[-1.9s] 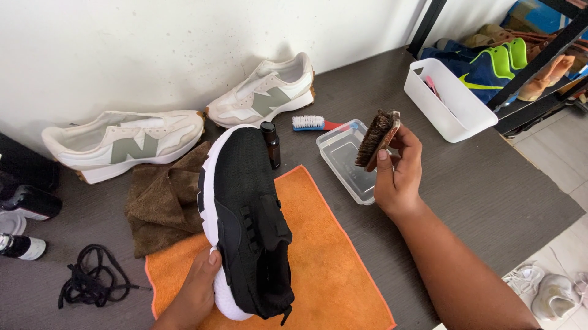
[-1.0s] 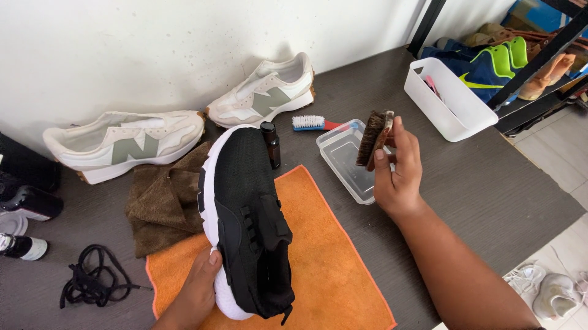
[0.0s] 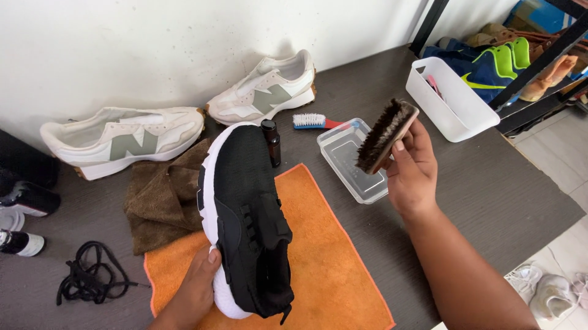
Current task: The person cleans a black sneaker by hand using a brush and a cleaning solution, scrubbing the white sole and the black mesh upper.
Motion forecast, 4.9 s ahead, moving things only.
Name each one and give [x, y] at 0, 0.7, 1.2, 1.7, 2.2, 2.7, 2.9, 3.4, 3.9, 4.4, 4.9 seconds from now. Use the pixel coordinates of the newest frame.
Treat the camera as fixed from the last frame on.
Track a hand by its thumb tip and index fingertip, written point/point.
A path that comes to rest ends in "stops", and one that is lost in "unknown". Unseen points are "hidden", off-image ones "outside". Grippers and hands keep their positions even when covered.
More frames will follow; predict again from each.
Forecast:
black sneaker with white sole: [246, 221] [258, 231] stops
wooden brush with brown bristles: [386, 138] [392, 133] [366, 138] [374, 136] [378, 132] [378, 130] [378, 129] [379, 127] [384, 127] [387, 127] [366, 140]
left hand: [217, 249]/[244, 260] [224, 260]/[244, 251] [225, 254]/[246, 264] stops
right hand: [398, 145]/[403, 116] [402, 145]/[409, 122] [371, 149]/[393, 120] [383, 142]/[380, 136] [392, 149]/[384, 125] [375, 147]/[380, 128] [370, 148]/[378, 127] [383, 157]/[381, 123] [381, 144]/[387, 125] [392, 137]/[388, 123] [375, 151]/[381, 124]

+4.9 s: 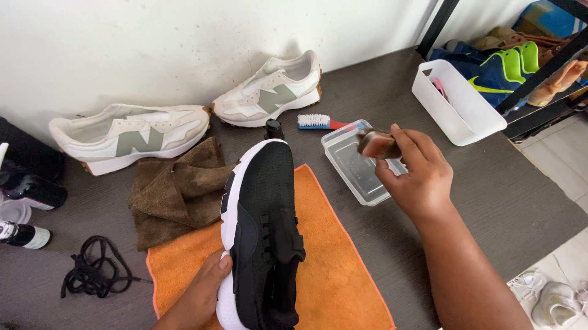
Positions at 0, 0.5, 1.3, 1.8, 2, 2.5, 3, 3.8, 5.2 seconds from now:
black sneaker with white sole: [262, 236] [262, 234] [262, 234] [271, 245] [276, 254] [267, 262] stops
wooden brush with brown bristles: [379, 145] [390, 140] [398, 135] [361, 171] [303, 229] [288, 249] [301, 216] [303, 209] [303, 205]
left hand: [230, 254]/[254, 269] [230, 254]/[255, 270] [231, 252]/[258, 266] [243, 261]/[268, 247] [254, 277]/[275, 250] [248, 275]/[276, 255] [246, 276]/[273, 264] [246, 281]/[276, 259] [240, 284]/[266, 271]
right hand: [387, 156]/[394, 129] [388, 154]/[393, 132] [397, 147]/[400, 128] [371, 186]/[373, 155] [321, 232]/[316, 205] [302, 243]/[287, 228] [319, 222]/[300, 205] [307, 232]/[312, 199] [307, 229]/[310, 199]

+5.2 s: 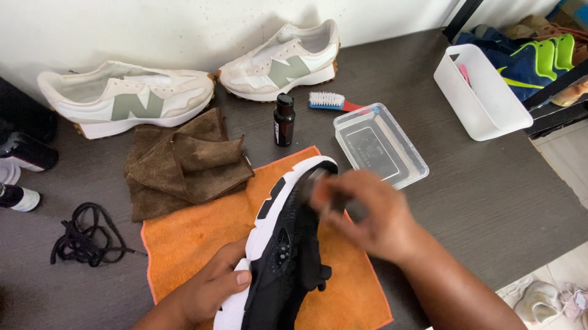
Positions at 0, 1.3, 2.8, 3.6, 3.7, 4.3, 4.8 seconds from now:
black sneaker with white sole: [277, 249] [275, 251] [277, 243] [270, 244] [276, 244] [266, 244] [264, 245]
wooden brush with brown bristles: [322, 192] [309, 203] [334, 170] [296, 208] [331, 171] [315, 194] [303, 198]
left hand: [249, 272]/[275, 258] [250, 273]/[276, 255] [246, 272]/[271, 259] [242, 271]/[263, 264] [243, 271]/[267, 263] [232, 259]/[258, 252] [233, 257]/[258, 253]
right hand: [324, 219]/[330, 188] [314, 224]/[320, 187] [325, 197]/[337, 174] [303, 221]/[311, 188] [325, 192]/[333, 167] [332, 194]/[319, 181] [319, 180]/[302, 185]

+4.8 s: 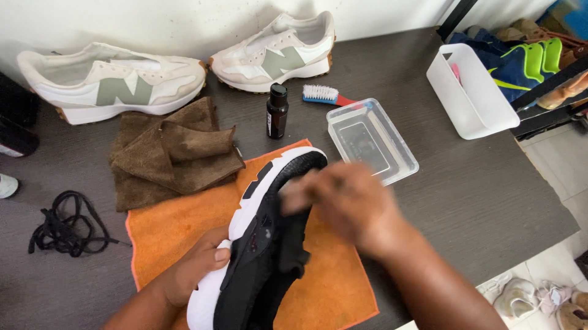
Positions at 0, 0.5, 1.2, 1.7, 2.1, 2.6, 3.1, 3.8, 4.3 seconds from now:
black sneaker with white sole: [260, 241] [269, 242] [268, 238] [258, 234] [262, 235] [248, 233] [249, 246] [234, 229] [242, 222]
wooden brush with brown bristles: [301, 193] [323, 164] [330, 155] [299, 189] [325, 162] [286, 201] [319, 184] [316, 188] [314, 189]
left hand: [228, 253]/[253, 249] [233, 260]/[258, 253] [234, 257]/[258, 250] [225, 258]/[249, 241] [227, 258]/[251, 254] [215, 245]/[240, 239] [223, 244]/[245, 239] [197, 223]/[199, 208] [210, 273]/[221, 267]
right hand: [318, 176]/[300, 181] [317, 192]/[330, 162] [317, 181]/[333, 158] [304, 207]/[310, 174] [317, 185]/[326, 156] [291, 215]/[292, 184] [324, 200]/[331, 174] [318, 201]/[328, 175] [319, 202]/[326, 175]

